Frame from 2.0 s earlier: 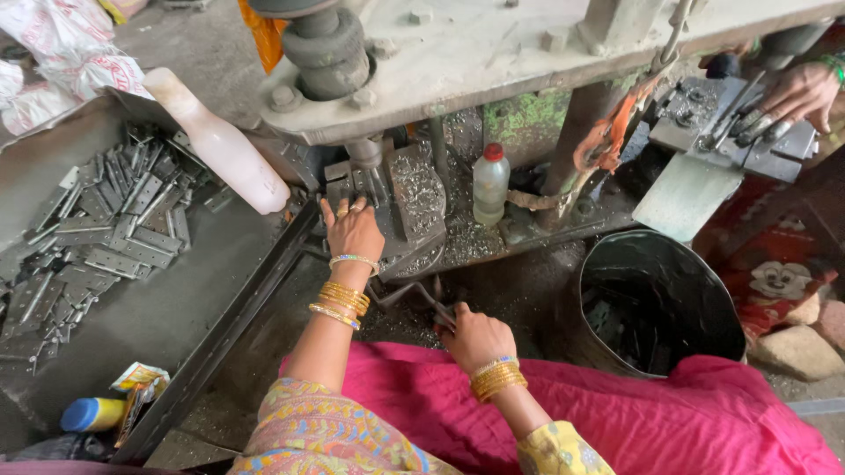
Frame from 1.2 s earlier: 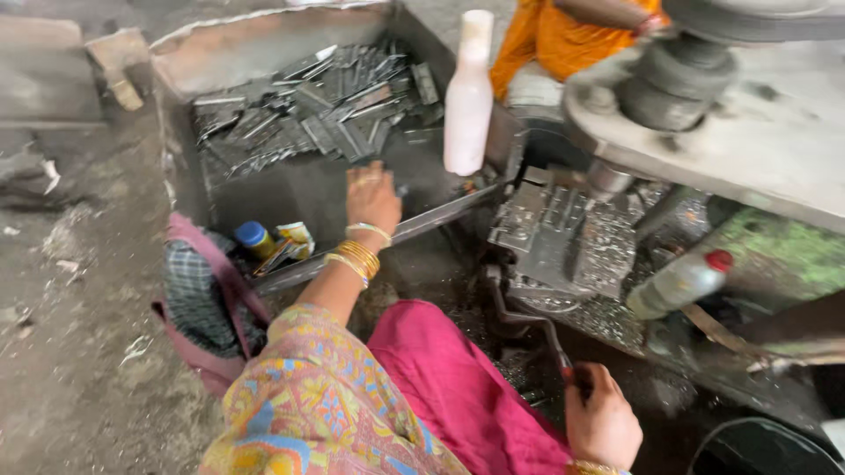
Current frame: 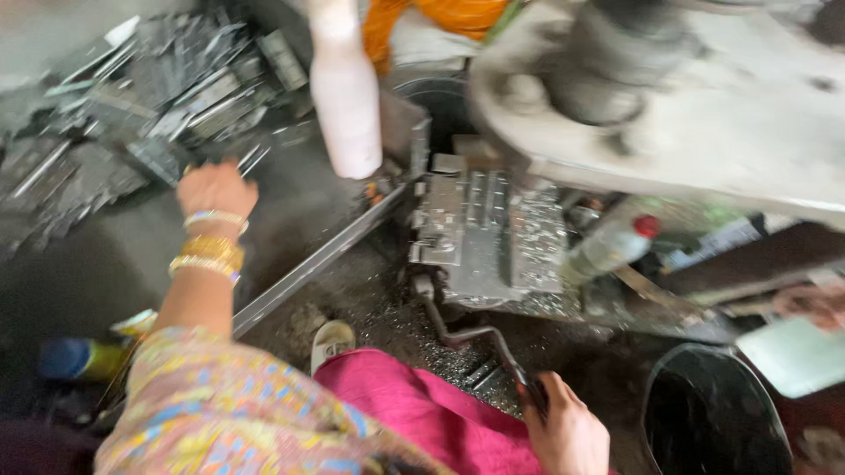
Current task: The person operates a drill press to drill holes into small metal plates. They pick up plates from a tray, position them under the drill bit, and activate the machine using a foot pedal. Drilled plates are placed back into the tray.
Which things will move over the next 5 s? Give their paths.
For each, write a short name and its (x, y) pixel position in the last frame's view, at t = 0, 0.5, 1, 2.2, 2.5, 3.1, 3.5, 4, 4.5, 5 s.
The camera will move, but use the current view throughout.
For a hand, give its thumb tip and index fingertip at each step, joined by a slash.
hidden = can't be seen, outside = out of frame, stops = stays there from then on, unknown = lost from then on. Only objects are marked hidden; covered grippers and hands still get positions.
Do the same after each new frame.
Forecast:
bent metal lever handle: (491, 331) (519, 349) (524, 354) (519, 359) (519, 357) (506, 338) (498, 353) (506, 339) (500, 347) (502, 349)
steel hinge plate: (219, 164) (287, 224) (263, 226) (459, 255) (496, 274) (491, 244) (485, 250) (494, 223) (484, 221) (490, 213)
steel hinge plate: (251, 158) (331, 245) stops
left hand: (249, 181)/(233, 176) (291, 248)/(283, 212) (260, 254)/(251, 236) (429, 272)/(438, 241) (497, 318)/(491, 284) (487, 287)/(482, 263) (477, 284)/(476, 266) (477, 265)/(478, 249) (472, 256)/(475, 241) (478, 246)/(478, 230)
right hand: (524, 402)/(536, 384) (535, 404)/(556, 401) (534, 409)/(553, 406) (536, 413)/(554, 407) (536, 412)/(555, 407) (524, 412)/(539, 402) (511, 411)/(526, 413) (520, 411)/(536, 408) (514, 414)/(534, 404) (518, 417)/(540, 409)

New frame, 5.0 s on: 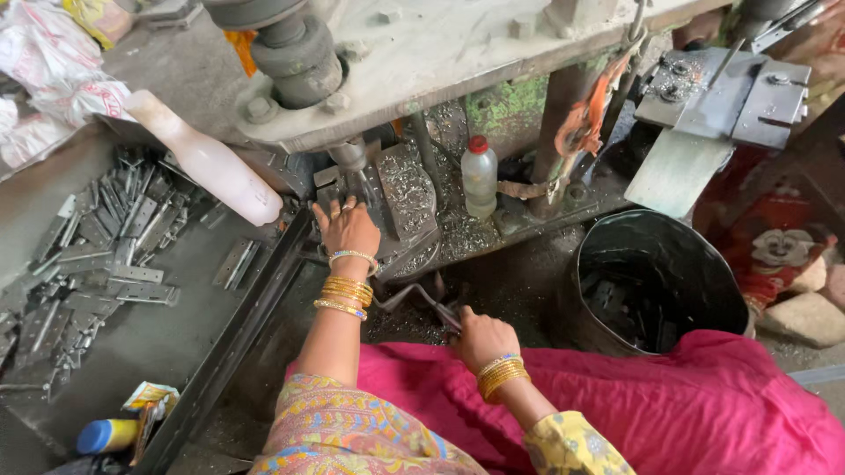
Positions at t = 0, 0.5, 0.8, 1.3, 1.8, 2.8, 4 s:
steel hinge plate: (358, 189) (356, 191) (348, 183) (374, 241) (362, 204) (364, 217) (355, 214)
left hand: (360, 217)/(359, 206) (361, 219)/(359, 205) (353, 211)/(351, 195) (382, 273)/(367, 256) (376, 221)/(369, 210) (369, 250)/(367, 239) (362, 246)/(360, 237)

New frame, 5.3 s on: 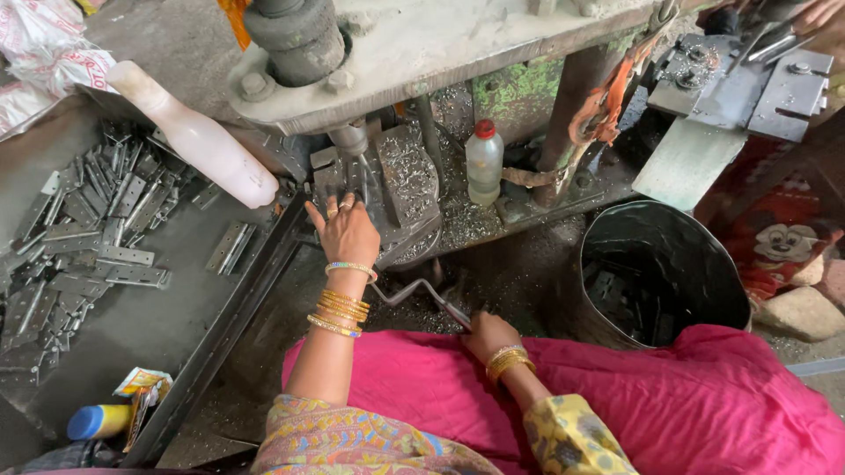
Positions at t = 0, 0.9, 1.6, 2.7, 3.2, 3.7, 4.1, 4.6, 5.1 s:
steel hinge plate: (231, 248) (231, 248) (211, 252) (366, 206) (364, 205) (364, 208) (359, 207) (360, 198) (365, 185)
left hand: (362, 224)/(363, 213) (316, 227)/(311, 218) (198, 264)/(201, 265) (389, 257)/(377, 235) (370, 242)/(364, 231) (371, 249)/(365, 234) (369, 249)/(362, 233) (361, 230)/(361, 218) (362, 221)/(364, 209)
right hand: (459, 335)/(473, 325) (456, 316)/(463, 298) (441, 308)/(455, 302) (446, 315)/(459, 307) (461, 337)/(474, 325) (457, 336)/(473, 322) stops

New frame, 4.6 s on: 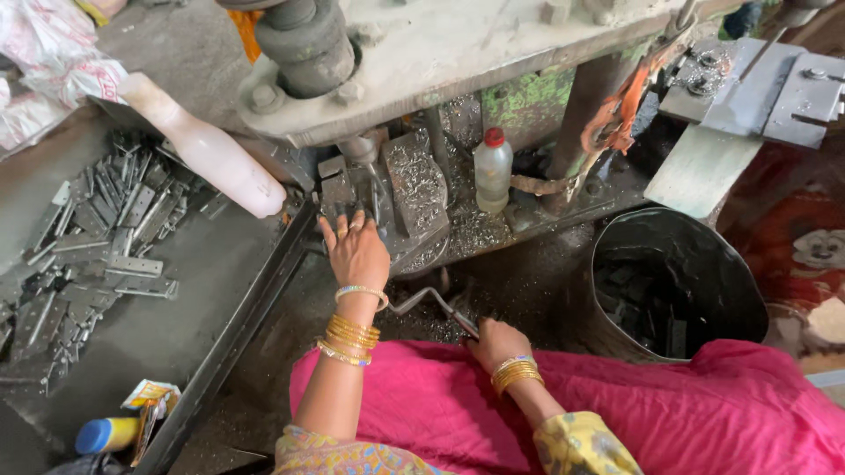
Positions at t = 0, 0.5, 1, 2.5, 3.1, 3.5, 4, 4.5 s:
steel hinge plate: (368, 199) (373, 186) (368, 180) (367, 204) (376, 196) (370, 188) (363, 182) hidden
left hand: (369, 231)/(368, 219) (370, 222)/(371, 210) (372, 213)/(371, 202) (381, 236)/(370, 227) (375, 231)/(373, 221) (371, 224)/(371, 212) (370, 209)/(369, 198) (275, 265)/(259, 250)
right hand: (460, 337)/(480, 330) (464, 338)/(482, 326) (469, 341)/(484, 325) (469, 347)/(482, 341) (467, 339)/(482, 323) (469, 340)/(479, 324) (476, 342)/(486, 332) (464, 313)/(469, 296)

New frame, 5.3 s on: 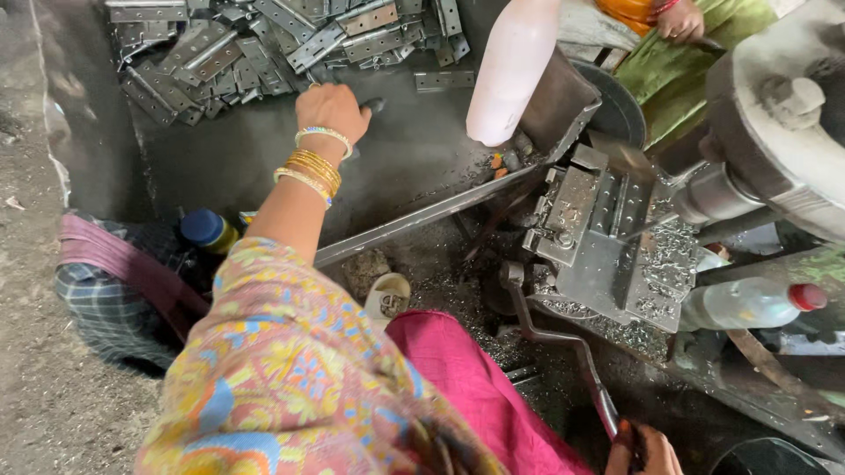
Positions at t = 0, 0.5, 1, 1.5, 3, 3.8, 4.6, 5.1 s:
bent metal lever handle: (580, 342) (578, 347) (582, 342) (586, 348) (592, 361) (596, 370) (612, 377) (625, 390)
steel hinge plate: hidden (337, 196) (337, 196) (337, 196) (337, 196) (325, 193) (471, 207) (649, 379)
steel hinge plate: hidden hidden (320, 115) (372, 134) stops
steel hinge plate: hidden hidden hidden (316, 132) (322, 138) (328, 144) stops
left hand: (366, 111)/(343, 111) (265, 88)/(257, 44) (313, 141)/(299, 132) (366, 166)/(359, 161) (311, 159)/(304, 152) (304, 206)/(320, 182) (463, 240)/(477, 210) (669, 420)/(686, 404)
right hand: (627, 422)/(632, 425) (627, 430)/(630, 433) (623, 429)/(633, 422) (614, 441)/(630, 424) (621, 446)/(637, 437) (626, 458)/(642, 441) (630, 459)/(651, 442) (681, 461)/(722, 432)

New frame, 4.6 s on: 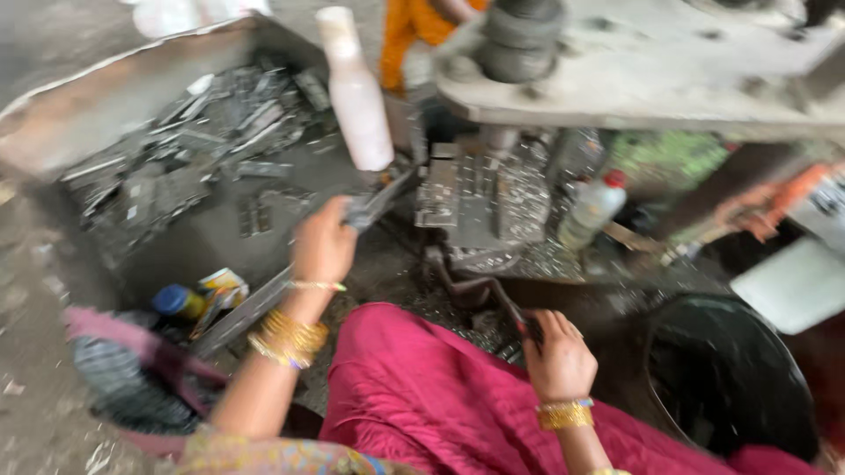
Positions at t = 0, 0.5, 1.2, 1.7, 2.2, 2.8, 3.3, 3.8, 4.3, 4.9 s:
bent metal lever handle: (492, 282) (503, 287) (510, 282) (502, 278) (497, 280) (498, 290) (497, 292) (500, 280) (501, 281) (493, 275)
steel hinge plate: (359, 211) (546, 283) (482, 232) (476, 205) (480, 200) (477, 198) (477, 195) (479, 182) (480, 178) (476, 169)
left hand: (345, 227)/(347, 205) (539, 293)/(549, 279) (480, 236)/(480, 225) (478, 232)/(470, 225) (476, 234)/(473, 228) (474, 228)/(470, 226) (472, 233)/(468, 224) (475, 216)/(476, 205) (467, 216)/(470, 215) (469, 205)/(470, 196)
right hand: (527, 334)/(534, 315) (549, 314)/(570, 284) (539, 330)/(549, 301) (528, 333)/(539, 318) (527, 348)/(540, 339) (525, 345)/(540, 340) (523, 355)/(533, 353) (523, 343)/(541, 342) (520, 350)/(537, 341) (517, 347)/(537, 340)

